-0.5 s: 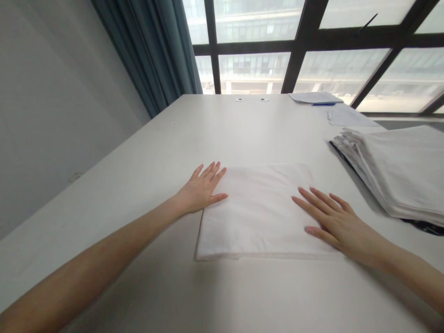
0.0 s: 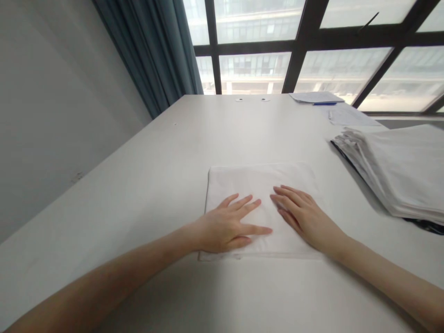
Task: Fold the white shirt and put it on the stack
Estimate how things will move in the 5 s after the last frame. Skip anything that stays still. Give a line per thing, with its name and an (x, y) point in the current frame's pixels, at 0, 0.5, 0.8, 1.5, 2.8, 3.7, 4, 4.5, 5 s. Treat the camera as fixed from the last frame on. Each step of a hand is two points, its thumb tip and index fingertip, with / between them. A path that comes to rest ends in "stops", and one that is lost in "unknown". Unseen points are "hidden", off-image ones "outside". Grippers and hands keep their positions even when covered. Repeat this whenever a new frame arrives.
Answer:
folded white shirt: (266, 210) (266, 210) (266, 210) (267, 212) (266, 213) (266, 213) (265, 213) (261, 216) (251, 220)
left hand: (251, 242)/(272, 234) (250, 252)/(269, 245) (245, 258)/(263, 257) (217, 183)/(220, 170) (253, 252)/(245, 246) (252, 256)/(256, 236) (248, 261)/(262, 215) (237, 208)/(235, 181) (237, 187)/(234, 170)
right hand: (280, 210)/(271, 198) (287, 238)/(274, 211) (313, 201)/(304, 189) (324, 192)/(321, 184) (322, 197)/(319, 196) (311, 211)/(303, 198) (298, 241)/(287, 203) (301, 263)/(283, 220) (285, 282)/(264, 247)

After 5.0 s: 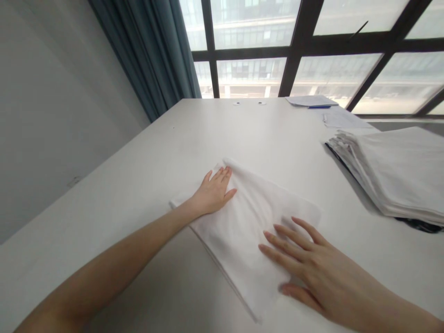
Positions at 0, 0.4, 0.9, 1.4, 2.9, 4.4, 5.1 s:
folded white shirt: (246, 222) (250, 232) (247, 239) (245, 234) (248, 217) (255, 199) (255, 197)
left hand: (234, 189)/(231, 172) (249, 196)/(260, 178) (239, 181)/(241, 167) (234, 180)/(235, 177) (224, 178)/(222, 163) (219, 178)/(220, 172) (218, 177)/(220, 173)
right hand: (280, 283)/(259, 248) (273, 179)/(263, 172) (265, 170)/(260, 164) (263, 171)/(258, 171) (262, 174)/(260, 167) (278, 164)/(273, 160) (239, 207)/(227, 192)

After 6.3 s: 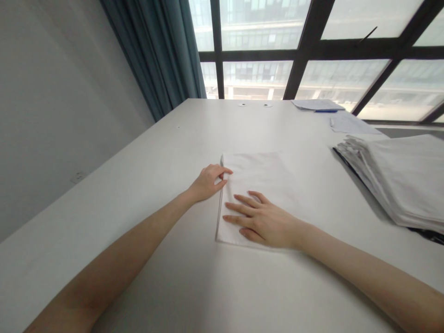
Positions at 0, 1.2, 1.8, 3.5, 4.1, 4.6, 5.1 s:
folded white shirt: (264, 197) (265, 201) (288, 187) hidden outside stops
left hand: (226, 180)/(231, 174) (225, 181)/(230, 168) (224, 178)/(228, 162) (224, 178)/(230, 167) (224, 179)/(233, 172) (229, 183)/(239, 177) unknown
right hand: (241, 233)/(224, 220) (282, 169)/(280, 173) (300, 161)/(300, 145) unknown

